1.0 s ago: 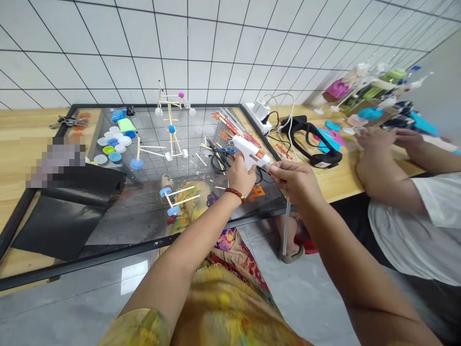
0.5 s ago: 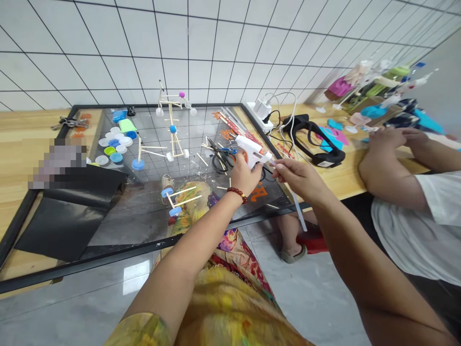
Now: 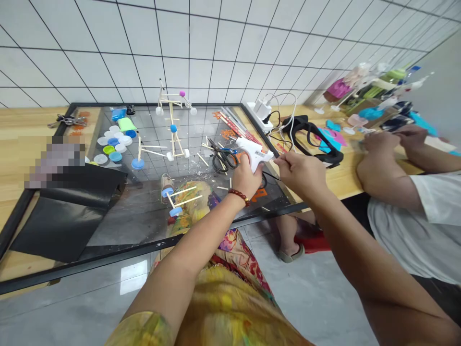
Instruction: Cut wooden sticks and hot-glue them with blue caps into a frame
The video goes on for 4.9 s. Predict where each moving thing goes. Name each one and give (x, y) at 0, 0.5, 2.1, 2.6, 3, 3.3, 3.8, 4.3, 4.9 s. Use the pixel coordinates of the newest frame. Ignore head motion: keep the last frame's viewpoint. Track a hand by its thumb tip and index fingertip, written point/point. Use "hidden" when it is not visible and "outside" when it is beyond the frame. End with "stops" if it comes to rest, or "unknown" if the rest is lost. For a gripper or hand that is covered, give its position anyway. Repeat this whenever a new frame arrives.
white hot glue gun: (254, 152) (251, 147) (249, 145) (255, 145) (246, 145) (242, 144) (242, 141) (241, 139) (241, 144)
long translucent glue stick: (279, 160) (277, 154) (311, 171) (300, 161) (298, 160) (274, 148) (273, 155) (284, 156) (317, 184)
left hand: (261, 164)/(252, 157) (256, 159)/(249, 153) (260, 156)/(249, 149) (247, 147)/(251, 148) unknown
right hand: (275, 160)/(278, 164) (274, 157)/(269, 156) (273, 186)/(274, 179) (249, 153)/(244, 155) (240, 153)/(238, 151) (270, 152)/(273, 145) (278, 157)/(271, 163) (289, 164)/(288, 163) (277, 157)/(276, 156)

